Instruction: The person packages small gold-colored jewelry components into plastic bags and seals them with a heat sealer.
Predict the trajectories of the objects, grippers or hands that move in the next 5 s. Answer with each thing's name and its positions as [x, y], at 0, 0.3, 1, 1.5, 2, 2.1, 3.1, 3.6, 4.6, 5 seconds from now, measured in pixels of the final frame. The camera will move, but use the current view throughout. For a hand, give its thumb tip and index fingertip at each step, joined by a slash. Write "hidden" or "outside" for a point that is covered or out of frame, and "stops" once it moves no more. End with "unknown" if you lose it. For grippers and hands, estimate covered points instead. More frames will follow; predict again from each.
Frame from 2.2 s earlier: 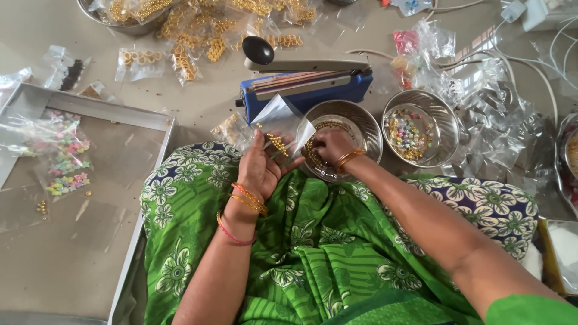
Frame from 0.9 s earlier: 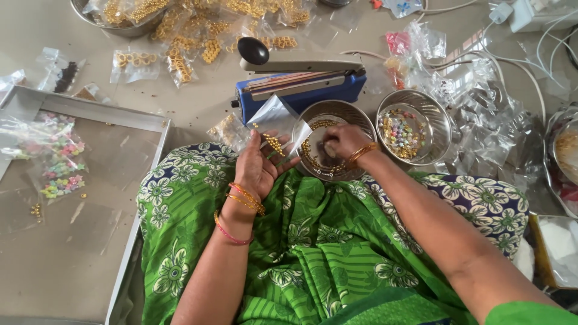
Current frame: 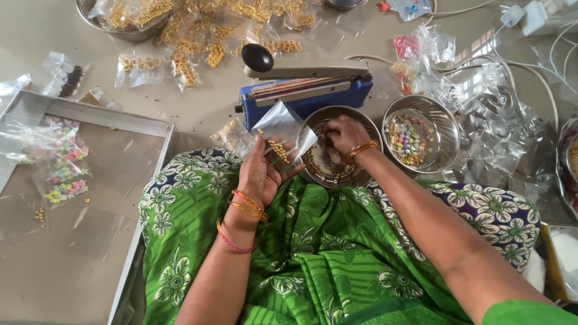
right hand: [331, 137]/[326, 130] [333, 129]/[336, 122] [332, 133]/[329, 126] [333, 136]/[325, 122] [316, 108]/[316, 108] [310, 122]/[307, 123] [347, 169]/[346, 161] [346, 168]/[342, 163] [357, 154]/[346, 150] [357, 132]/[358, 126]

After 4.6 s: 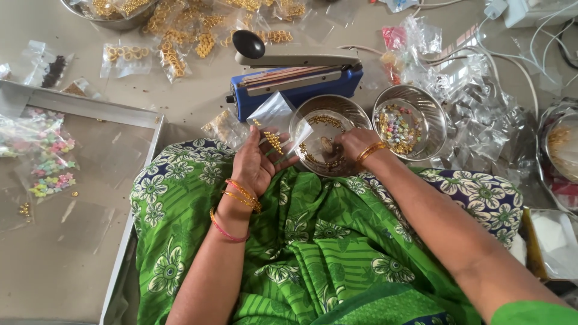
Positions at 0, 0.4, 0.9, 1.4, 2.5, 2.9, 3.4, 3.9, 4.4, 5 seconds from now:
right hand: [349, 146]/[338, 142] [350, 123]/[351, 117] [303, 121]/[300, 115] [342, 122]/[340, 116] [327, 125]/[326, 116] [335, 126]/[324, 119] [334, 124]/[329, 114] [314, 98]/[316, 95] [329, 114]/[327, 108] [328, 125]/[324, 118]

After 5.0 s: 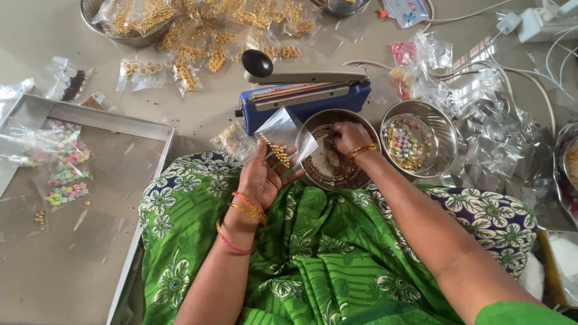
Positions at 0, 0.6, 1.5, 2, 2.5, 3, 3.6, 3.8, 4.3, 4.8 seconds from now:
right hand: [335, 138]/[332, 131] [329, 147]/[321, 146] [321, 157]/[312, 152] [308, 161]/[303, 155] [322, 135]/[325, 126] [320, 140]/[319, 132] [321, 148]/[320, 137] [335, 136]/[337, 132] [320, 145]/[318, 137] [320, 137]/[323, 133]

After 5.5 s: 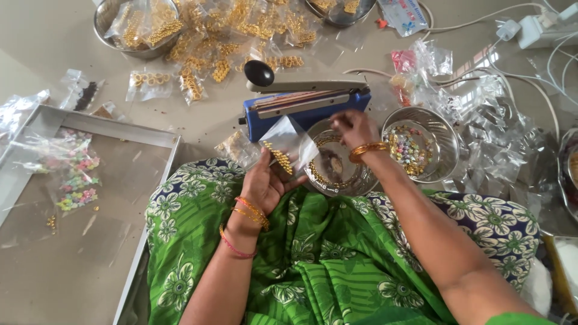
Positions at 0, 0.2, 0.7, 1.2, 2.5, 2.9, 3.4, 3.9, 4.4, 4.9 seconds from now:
right hand: [336, 121]/[332, 119] [331, 139]/[328, 136] [329, 147]/[326, 138] [323, 152]/[315, 143] [327, 139]/[326, 135] [325, 152]/[320, 140] [332, 140]/[332, 132] [325, 144]/[325, 136] [355, 123]/[355, 120] [335, 140]/[332, 133]

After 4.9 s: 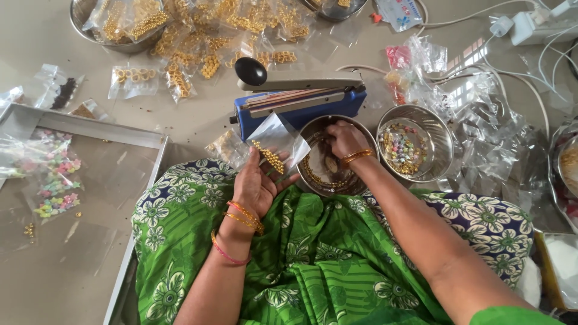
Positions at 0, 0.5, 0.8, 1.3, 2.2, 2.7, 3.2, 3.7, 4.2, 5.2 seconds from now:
right hand: [329, 139]/[327, 132] [336, 140]/[330, 130] [328, 133]/[333, 130] [317, 167]/[308, 163] [307, 168]/[306, 163] [316, 127]/[317, 124] [312, 159]/[308, 153] [322, 147]/[321, 139] [320, 148]/[315, 140] [328, 145]/[328, 137]

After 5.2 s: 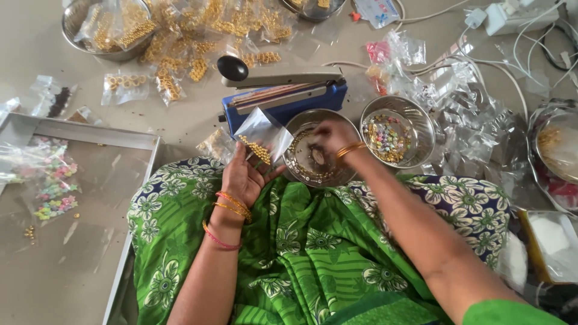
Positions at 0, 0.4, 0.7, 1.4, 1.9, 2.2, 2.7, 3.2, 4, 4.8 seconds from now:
right hand: [316, 138]/[316, 131] [406, 128]/[404, 124] [380, 151]/[384, 146] [311, 138]/[303, 131] [309, 138]/[301, 132] [304, 144]/[297, 135] [304, 149]/[296, 140] [303, 145]/[303, 136] [307, 141]/[305, 130] [301, 162]/[302, 155]

